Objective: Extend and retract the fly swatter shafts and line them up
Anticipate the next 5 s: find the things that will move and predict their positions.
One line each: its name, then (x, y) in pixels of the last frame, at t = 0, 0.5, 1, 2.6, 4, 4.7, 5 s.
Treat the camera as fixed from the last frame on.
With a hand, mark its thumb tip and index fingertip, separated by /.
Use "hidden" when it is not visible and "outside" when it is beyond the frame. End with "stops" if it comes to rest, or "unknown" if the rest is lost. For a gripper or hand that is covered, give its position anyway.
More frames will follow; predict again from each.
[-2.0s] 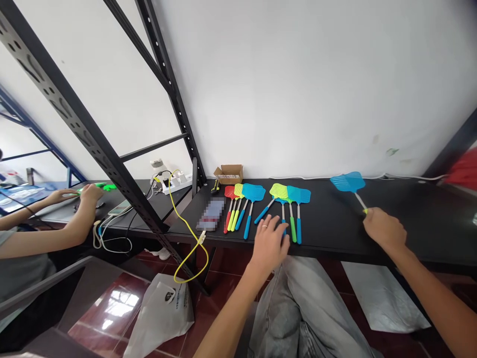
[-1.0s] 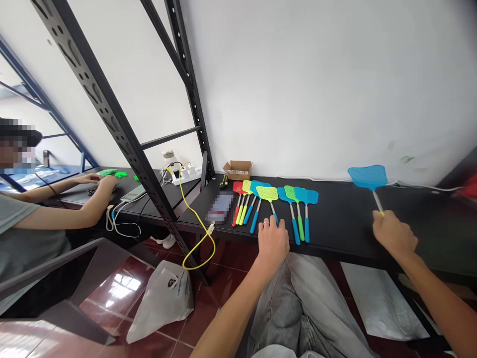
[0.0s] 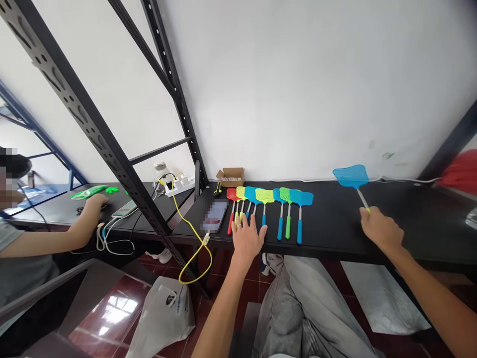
blue fly swatter: (359, 192) (354, 189) (361, 189) hidden (386, 199) (380, 204) (378, 206)
yellow fly swatter: (265, 209) (265, 209) (265, 209) (266, 203) (274, 205) stops
blue fly swatter: (255, 207) (257, 206) (260, 208) (258, 199) (268, 205) stops
blue fly swatter: (249, 206) (252, 205) (255, 205) hidden (258, 205) stops
left hand: (264, 227)/(252, 216) (265, 225)/(255, 213) (257, 225)/(251, 214) (265, 212)/(261, 213) (338, 213)/(324, 213) (305, 212)/(298, 210) (268, 211)/(262, 213)
right hand: (363, 208)/(367, 215) (361, 207)/(364, 211) (376, 204)/(359, 211) unknown

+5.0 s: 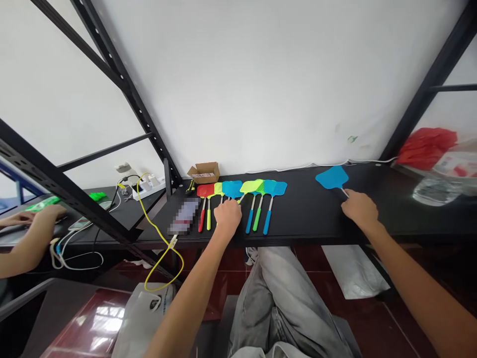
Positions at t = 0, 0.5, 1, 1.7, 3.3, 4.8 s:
yellow fly swatter: (242, 198) (284, 185) (286, 190) (310, 191) (245, 199) (246, 198)
left hand: (238, 206)/(233, 209) (279, 211)/(274, 211) (282, 213)/(286, 226) (282, 234)/(282, 243) unknown
right hand: (347, 201)/(344, 191) (298, 187)/(289, 191) (290, 177)/(294, 180) (312, 180)/(309, 186) (325, 187)/(337, 186) (334, 189)/(334, 190)

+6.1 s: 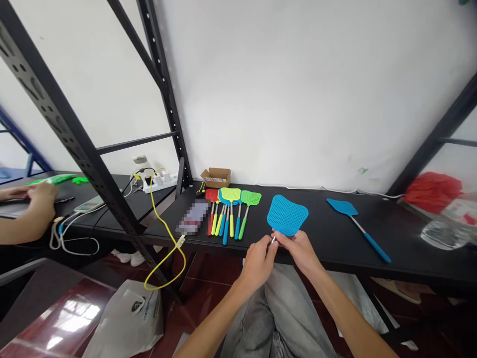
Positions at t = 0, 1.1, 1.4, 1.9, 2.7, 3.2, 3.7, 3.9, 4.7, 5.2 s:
blue fly swatter: (277, 236) (289, 233) (295, 239) (303, 235) (307, 229) (311, 223) (310, 225) (304, 223) (261, 219) (259, 217)
left hand: (277, 242)/(276, 252) (273, 245)/(272, 249) (282, 248)/(278, 253) (272, 243)/(266, 247) (242, 228)/(241, 228) (228, 217)/(232, 211) (237, 215)/(239, 214) (230, 212)/(234, 213) (190, 208)/(190, 210) (192, 208)/(191, 210)
right hand: (277, 233)/(274, 231) (311, 221)/(307, 221) (303, 234)/(296, 236) (335, 225)/(329, 227) (363, 224)/(358, 226) (371, 225)/(369, 227) (367, 228)/(366, 228) (365, 228)/(363, 226) (356, 226)/(354, 223) (358, 225)/(356, 222)

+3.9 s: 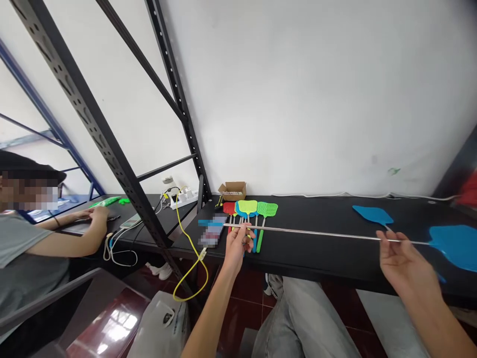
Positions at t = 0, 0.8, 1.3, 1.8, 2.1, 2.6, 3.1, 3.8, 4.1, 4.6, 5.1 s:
blue fly swatter: (328, 234) (282, 229) (280, 228) (309, 231) (315, 232) (318, 235) (335, 241) (335, 240) (333, 242) (328, 243) (328, 242)
left hand: (246, 224)/(251, 225) (211, 222)/(210, 223) (212, 221)/(212, 223) (236, 221)/(237, 224) (240, 221)/(241, 227) (244, 222)/(241, 233) (238, 220)/(244, 230) (218, 220)/(223, 234) (217, 221)/(220, 234) (213, 224)/(215, 238) (226, 228)/(231, 242)
right hand: (404, 239)/(401, 236) (390, 237)/(388, 234) (392, 236)/(390, 233) (386, 238)/(381, 230) (393, 238)/(388, 233) (401, 239)/(396, 235) (460, 251)/(445, 241) outside/(460, 231) outside/(463, 233) (471, 243)/(439, 236) (438, 238)/(408, 233)

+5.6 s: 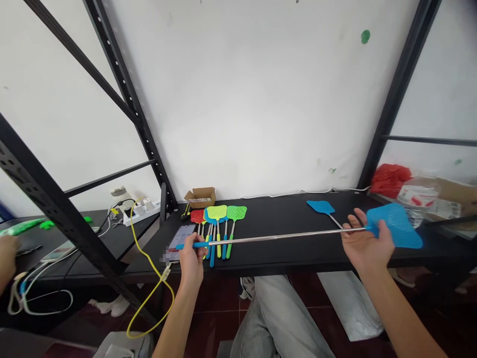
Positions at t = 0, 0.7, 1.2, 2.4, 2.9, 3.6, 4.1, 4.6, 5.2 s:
blue fly swatter: (294, 236) (303, 237) (301, 238) (313, 249) (303, 227) (317, 218) stops
green fly swatter: (233, 226) (233, 226) (233, 226) (233, 226) (233, 226) (233, 226) (233, 226) (233, 226) (246, 228)
blue fly swatter: (226, 227) (226, 227) (226, 227) (226, 227) (226, 227) (226, 227) (226, 227) (226, 227) (240, 230)
left hand: (196, 233)/(200, 242) (196, 235)/(197, 238) (221, 239)/(223, 245) (278, 267)/(270, 295) (270, 259)/(274, 282) (283, 307)/(284, 311) (277, 288)/(277, 291) (243, 256)/(236, 240) (234, 257)/(239, 248)
right hand: (380, 221)/(356, 212) (379, 226)/(355, 216) (348, 225)/(326, 220) (318, 235)/(299, 235) (289, 241)/(282, 241) (321, 226)/(322, 228) (314, 232)/(312, 227) (303, 247)/(299, 245) (303, 246)/(298, 245)

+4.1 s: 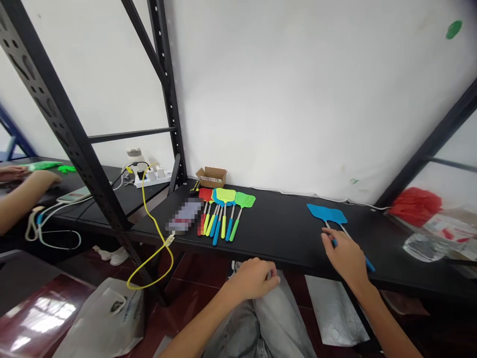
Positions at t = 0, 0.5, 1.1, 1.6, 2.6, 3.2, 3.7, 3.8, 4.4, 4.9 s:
yellow fly swatter: (224, 209) (224, 209) (234, 210) stops
green fly swatter: (240, 212) (240, 212) (253, 217) (254, 218) (270, 215) (272, 219) (276, 220) (277, 221) (276, 220) (277, 211)
blue fly swatter: (233, 212) (233, 212) (249, 217) (250, 216) (255, 219) stops
left hand: (277, 281)/(275, 284) (247, 242)/(242, 226) (238, 241)/(243, 234) (236, 240)/(238, 239) (268, 214)/(271, 224) (276, 215)/(273, 229) unknown
right hand: (324, 237)/(322, 232) (309, 249)/(304, 246) (309, 248)/(303, 245) (309, 248)/(303, 246) (274, 206)/(270, 212) (276, 210)/(274, 216) (282, 205)/(282, 212) (285, 205)/(286, 211) (296, 209)/(295, 211) (300, 206)/(295, 211)

